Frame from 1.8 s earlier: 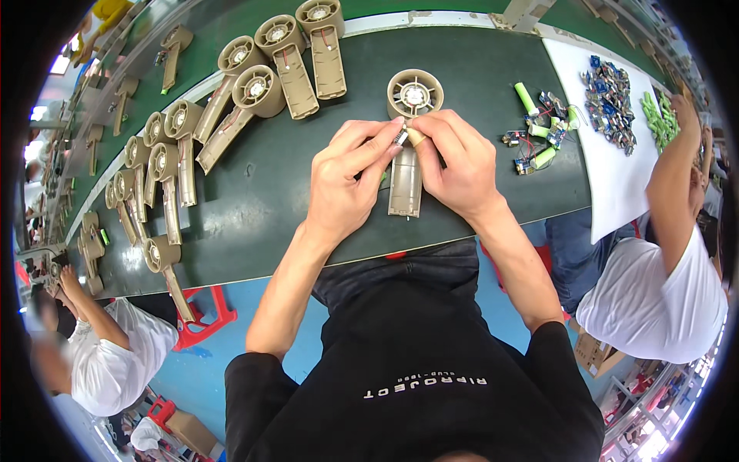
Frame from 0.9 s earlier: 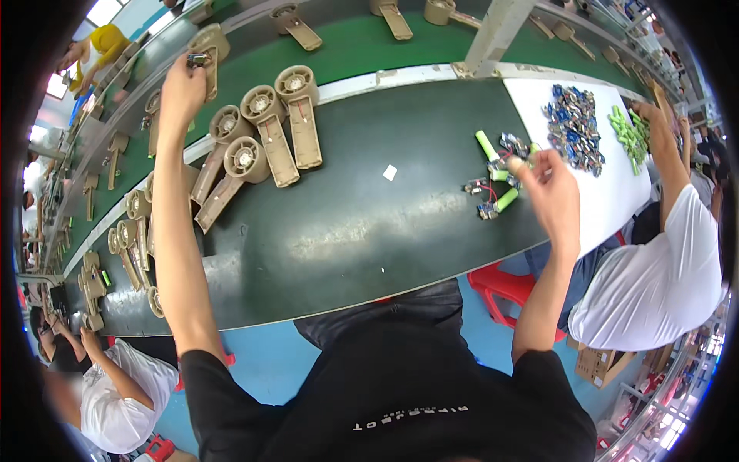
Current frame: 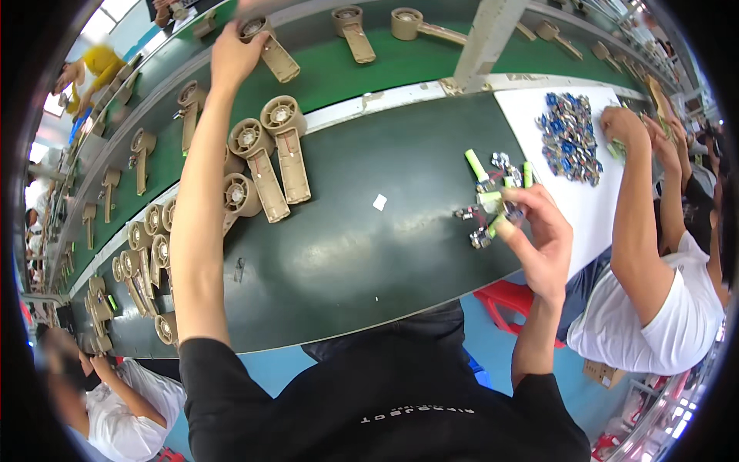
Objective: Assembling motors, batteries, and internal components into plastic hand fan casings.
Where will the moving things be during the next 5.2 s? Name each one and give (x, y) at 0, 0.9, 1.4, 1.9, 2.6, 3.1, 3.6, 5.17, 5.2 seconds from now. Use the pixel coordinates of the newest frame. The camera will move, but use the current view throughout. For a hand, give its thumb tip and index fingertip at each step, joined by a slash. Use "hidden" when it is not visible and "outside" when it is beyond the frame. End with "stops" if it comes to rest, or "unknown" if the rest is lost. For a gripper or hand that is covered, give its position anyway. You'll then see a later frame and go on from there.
tan fan casing: (268, 49) (170, 130) stops
tan fan casing: (352, 32) (352, 32) hidden hidden hidden hidden hidden (240, 79) (237, 77)
green battery with circuit board: (506, 208) (395, 324) (380, 330) (375, 250) (362, 261) (367, 264) (364, 266) (173, 130) (173, 130)
green battery with circuit board: hidden (483, 170) (483, 170) (483, 170) (483, 170) (483, 170) (483, 170) (535, 158) (533, 164)
left hand: (268, 34)/(246, 23) (399, 307)/(412, 282) (379, 346)/(377, 327) (384, 248)/(373, 242) (357, 243)/(356, 219) (366, 248)/(366, 223) (369, 249)/(370, 225) (254, 58)/(237, 47) (246, 60)/(230, 50)
right hand: (499, 230)/(503, 194) (433, 238)/(407, 292) (375, 256)/(356, 289) (407, 239)/(399, 227) (378, 233)/(377, 224) (383, 232)/(381, 224) (387, 232)/(383, 228) (547, 156)/(551, 133) (551, 159)/(555, 135)

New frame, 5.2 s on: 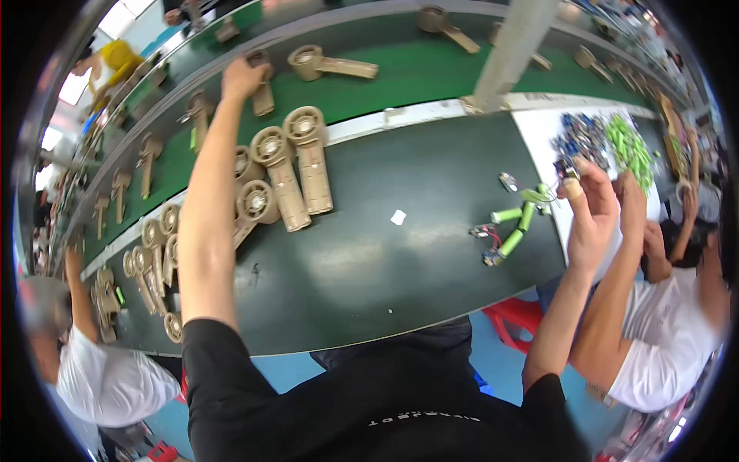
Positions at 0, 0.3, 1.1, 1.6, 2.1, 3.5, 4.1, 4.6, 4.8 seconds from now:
tan fan casing: (261, 81) (322, 148) (391, 253) (391, 253) (391, 253) (388, 246) (280, 80) (260, 90) (260, 90)
tan fan casing: (329, 65) (329, 65) (329, 65) (329, 65) (329, 65) (329, 65) (329, 65) (207, 102) (191, 95)
green battery with circuit board: (548, 187) (517, 245) (417, 247) (366, 248) (377, 247) (375, 228) (301, 165) (248, 120) (248, 120)
green battery with circuit board: hidden hidden (529, 218) (529, 218) (529, 218) (529, 218) (517, 186) (520, 186) (528, 194)
left hand: (271, 64)/(255, 53) (337, 127)/(307, 85) (389, 271)/(388, 255) (380, 250)/(378, 244) (376, 258)/(376, 237) (380, 244)/(369, 214) (285, 67)/(260, 55) (200, 84)/(179, 89) (189, 74)/(168, 67)
right hand: (566, 184)/(571, 159) (537, 236)/(544, 205) (427, 256)/(419, 241) (399, 248)/(393, 235) (397, 249)/(396, 245) (442, 230)/(439, 214) (522, 188)/(519, 169) (517, 191)/(518, 171) (518, 196)/(525, 179)

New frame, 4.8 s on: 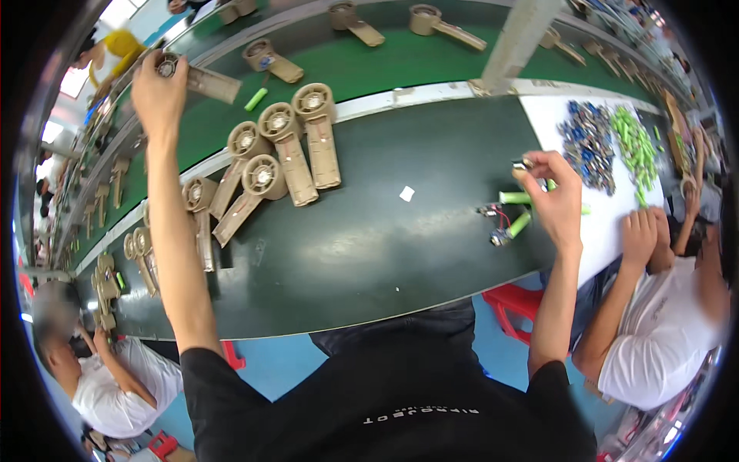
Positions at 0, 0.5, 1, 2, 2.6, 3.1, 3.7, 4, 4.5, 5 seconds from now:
tan fan casing: (191, 75) (394, 237) (391, 226) (391, 226) (391, 226) (391, 226) (304, 33) (295, 47) (263, 59) (263, 59)
tan fan casing: hidden hidden hidden hidden hidden hidden (259, 41) (259, 41) (223, 72) (305, 164)
green battery with circuit board: (531, 173) (476, 265) (348, 248) (381, 228) (381, 227) (384, 225) (290, 70) (288, 87) (245, 92) (245, 92)
left hand: (188, 58)/(167, 52) (415, 206)/(406, 161) (367, 246)/(362, 233) (379, 242)/(379, 216) (379, 239)/(378, 214) (385, 244)/(381, 214) (306, 29)/(283, 23) (301, 52)/(282, 53) (230, 48)/(212, 50) (340, 128)/(292, 104)
right hand: (521, 176)/(527, 159) (472, 250)/(488, 201) (416, 240)/(411, 218) (395, 228)/(395, 223) (397, 227)/(397, 220) (398, 225)/(393, 217) (504, 188)/(506, 166) (526, 193)/(530, 174) (578, 192)/(582, 180) (544, 182)/(538, 164)

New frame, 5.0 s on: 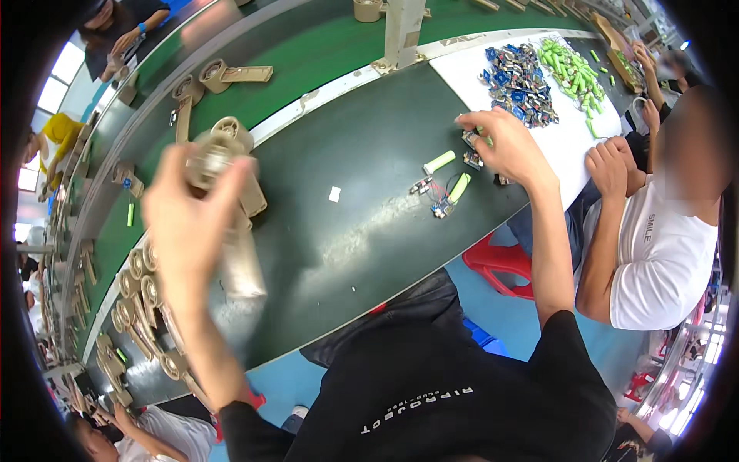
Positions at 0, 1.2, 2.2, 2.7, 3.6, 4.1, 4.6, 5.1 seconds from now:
tan fan casing: (225, 202) (332, 231) (332, 231) (332, 231) (332, 231) (279, 207) (210, 84) (171, 136)
tan fan casing: (231, 75) (231, 75) (231, 75) (231, 75) (231, 75) (231, 75) (182, 132) (157, 167)
green battery with circuit board: (476, 139) hidden (323, 230) (338, 226) (372, 184) (318, 148) (217, 109) hidden
left hand: (241, 160)/(199, 152) (314, 258)/(311, 242) (314, 258)/(302, 235) (329, 256)/(314, 230) (352, 240)/(348, 233) (276, 190)/(289, 179) (164, 109)/(142, 125) (114, 131)/(102, 127)
right hand: (477, 138)/(465, 121) (370, 223)/(362, 207) (336, 234)/(328, 229) (338, 231)/(332, 227) (357, 204)/(347, 200) (342, 186)/(336, 149) (228, 82)/(231, 69) (378, 84)/(387, 82)

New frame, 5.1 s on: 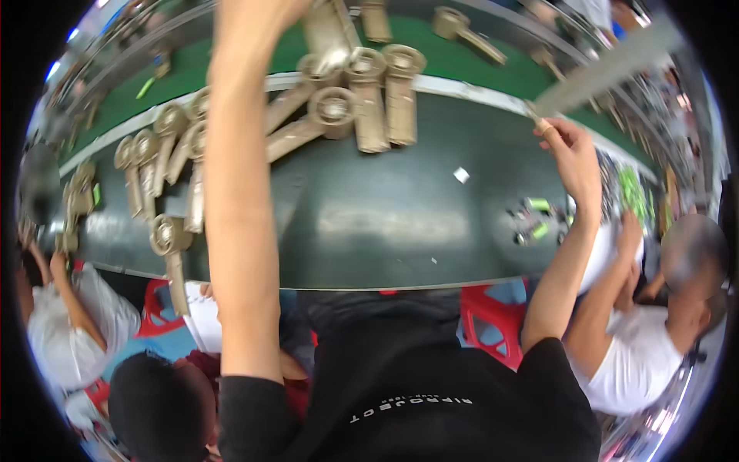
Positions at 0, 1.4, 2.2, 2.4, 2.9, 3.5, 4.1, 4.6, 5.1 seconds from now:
tan fan casing: (329, 29) (419, 220) (419, 220) (419, 220) (419, 220) (419, 220) (419, 220) (421, 218) (450, 41)
green battery with circuit board: hidden (386, 229) (393, 225) (395, 223) (405, 226) hidden hidden (420, 209) hidden
left hand: outside (409, 230)/(399, 217) (402, 234)/(400, 217) (397, 242)/(397, 212) (398, 239)/(402, 215) (426, 238)/(426, 217) (430, 247)/(423, 212) (423, 239)/(414, 205) (436, 62)/(432, 51)
right hand: (542, 127)/(541, 128) (464, 215)/(462, 198) (417, 229)/(416, 220) (419, 228)/(418, 221) (415, 226)/(415, 221) (449, 208)/(448, 200) (455, 209)/(453, 201) (450, 217)/(457, 194) (465, 66)/(462, 50)

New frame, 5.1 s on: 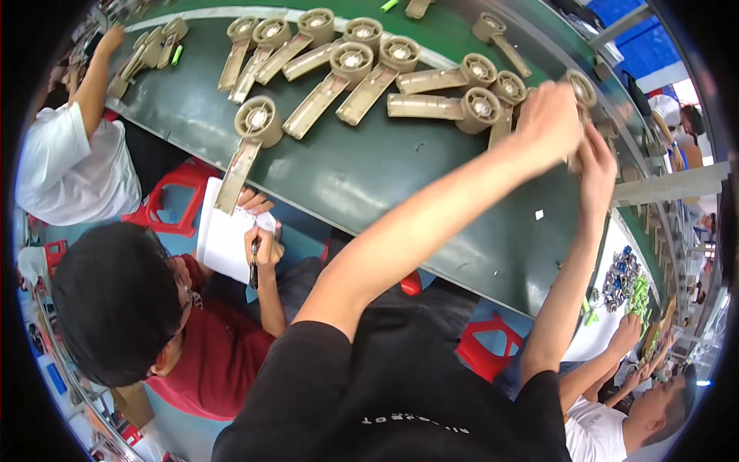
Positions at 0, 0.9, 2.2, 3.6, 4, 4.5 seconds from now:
left hand: (565, 119)/(563, 109) (572, 67)/(542, 7) (515, 231)/(500, 171) (469, 246)/(463, 241) (466, 233)/(459, 232) (472, 239)/(469, 230)
right hand: (578, 134)/(577, 120) (586, 113)/(585, 106) (596, 247)/(605, 229) (478, 248)/(479, 234) (482, 235)/(481, 224) (485, 232)/(487, 229)

